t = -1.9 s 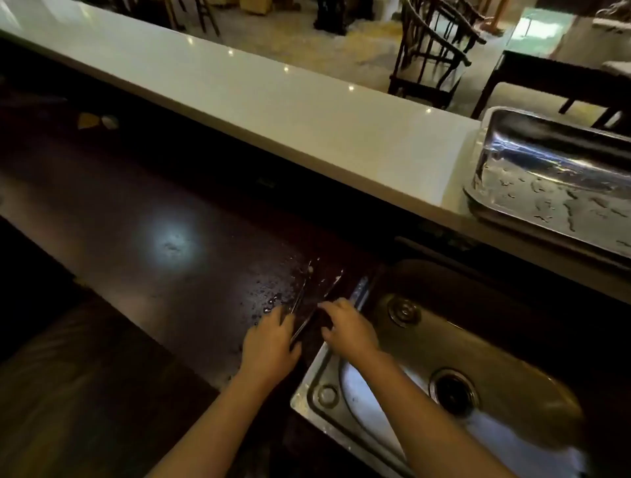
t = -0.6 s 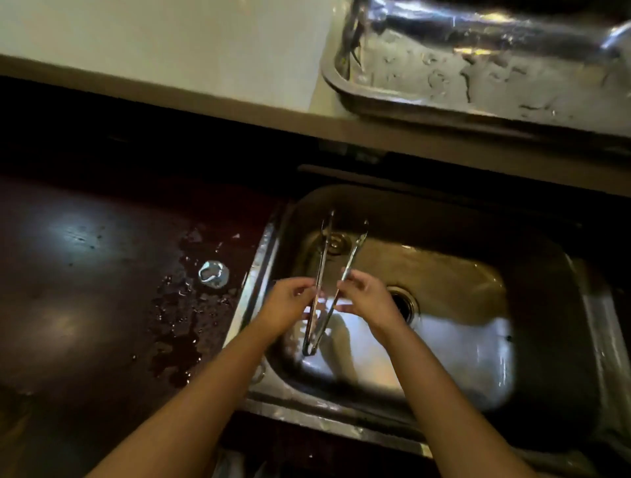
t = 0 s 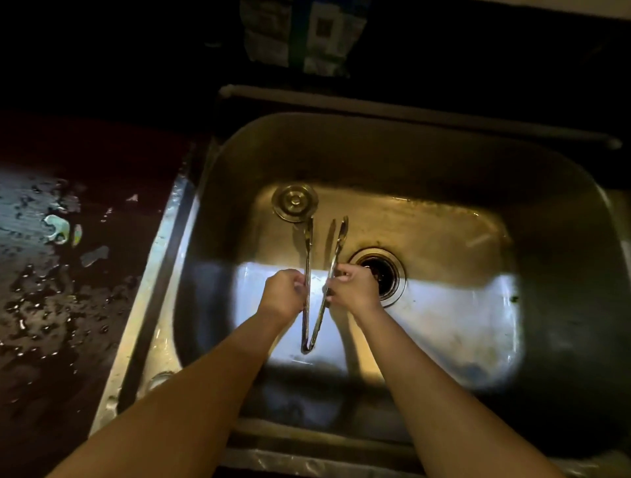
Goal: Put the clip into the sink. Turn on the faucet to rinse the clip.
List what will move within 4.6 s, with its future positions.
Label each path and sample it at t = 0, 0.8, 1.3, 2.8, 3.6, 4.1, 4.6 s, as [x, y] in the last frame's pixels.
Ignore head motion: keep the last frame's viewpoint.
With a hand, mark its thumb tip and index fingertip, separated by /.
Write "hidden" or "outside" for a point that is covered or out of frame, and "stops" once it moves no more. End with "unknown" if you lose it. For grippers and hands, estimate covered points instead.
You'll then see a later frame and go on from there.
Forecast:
metal serving tongs (clip): [318, 281] [340, 289] [358, 322] [324, 292] [381, 292] [507, 368] [523, 362]
left hand: [296, 285]/[307, 287] [373, 313]/[362, 295] [516, 428]/[493, 389] [319, 301]/[323, 277] [369, 310]/[370, 296] [466, 370]/[470, 373] [477, 368]/[472, 374]
right hand: [326, 285]/[327, 272] [402, 305]/[392, 296] [624, 474]/outside [334, 291]/[334, 274] [386, 284]/[388, 289] [518, 376]/[528, 364] [524, 354]/[515, 302]

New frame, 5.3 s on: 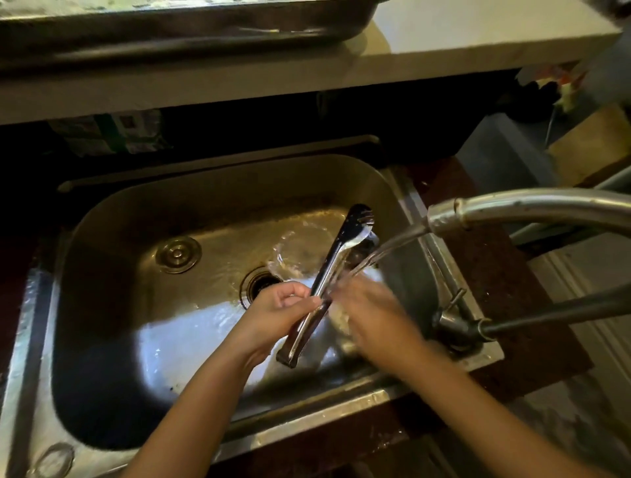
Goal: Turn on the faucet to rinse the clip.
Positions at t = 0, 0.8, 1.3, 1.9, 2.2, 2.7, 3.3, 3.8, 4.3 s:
metal serving tongs (clip): [328, 281] [325, 304] [322, 305] [318, 304] [324, 301] [326, 283] [325, 320] [324, 321] [316, 297]
left hand: [318, 300]/[318, 305] [309, 315]/[312, 302] [307, 327]/[315, 336] [296, 326]/[301, 333] [303, 321]/[310, 329] [309, 305]/[322, 310] [322, 333]/[334, 340] [317, 338]/[328, 346] [295, 329]/[291, 295]
right hand: [346, 311]/[325, 285] [350, 273]/[359, 267] [376, 285]/[369, 266] [360, 300]/[345, 277] [353, 313]/[331, 293] [336, 394]/[299, 368] [328, 278]/[344, 260] [334, 251]/[353, 255] [363, 236]/[349, 259]

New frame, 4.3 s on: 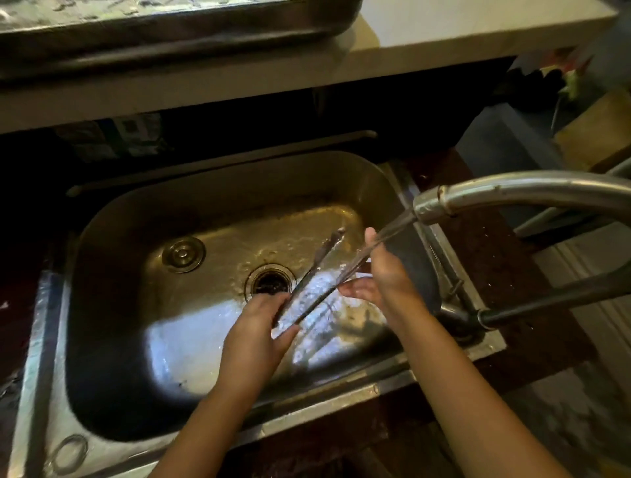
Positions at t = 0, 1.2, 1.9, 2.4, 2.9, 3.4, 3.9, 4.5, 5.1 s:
metal serving tongs (clip): [315, 291] [312, 308] [337, 280] [340, 282] [343, 294] [340, 295] [362, 264] [348, 270] [335, 238]
left hand: [296, 323]/[291, 290] [307, 321]/[317, 322] [321, 313]/[326, 323] [330, 296]/[353, 306] [332, 299]/[341, 311] [335, 282]/[339, 279] [341, 303]/[352, 309] [331, 314]/[344, 316] [341, 270]/[354, 269]
right hand: [361, 230]/[348, 253] [346, 258]/[348, 249] [371, 233]/[371, 221] [377, 225]/[372, 217] [353, 226]/[373, 229] [353, 248]/[356, 238] [377, 220]/[377, 208] [362, 218]/[359, 210] [432, 284]/[435, 252]

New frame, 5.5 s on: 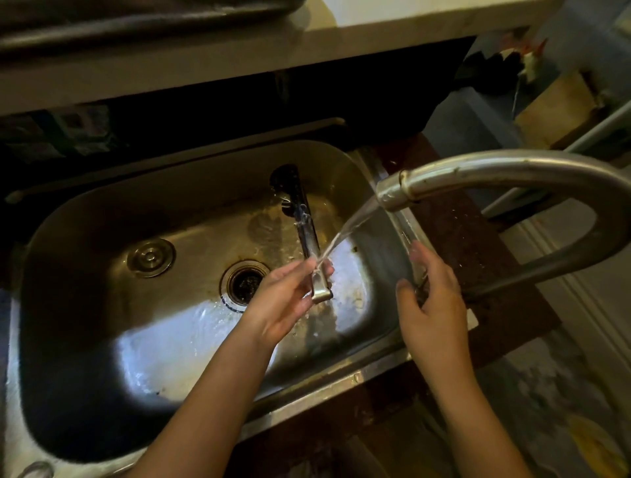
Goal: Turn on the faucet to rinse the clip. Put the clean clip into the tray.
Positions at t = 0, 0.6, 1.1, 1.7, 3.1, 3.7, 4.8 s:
metal serving tongs (clip): [305, 232] [297, 249] [262, 273] [229, 336] hidden outside outside
left hand: [315, 260]/[331, 261] [307, 290]/[311, 280] [249, 281]/[262, 270] [218, 321]/[226, 324] unknown
right hand: [397, 279]/[405, 239] [354, 283]/[355, 260] [265, 276]/[266, 270] [229, 324]/[232, 331] unknown

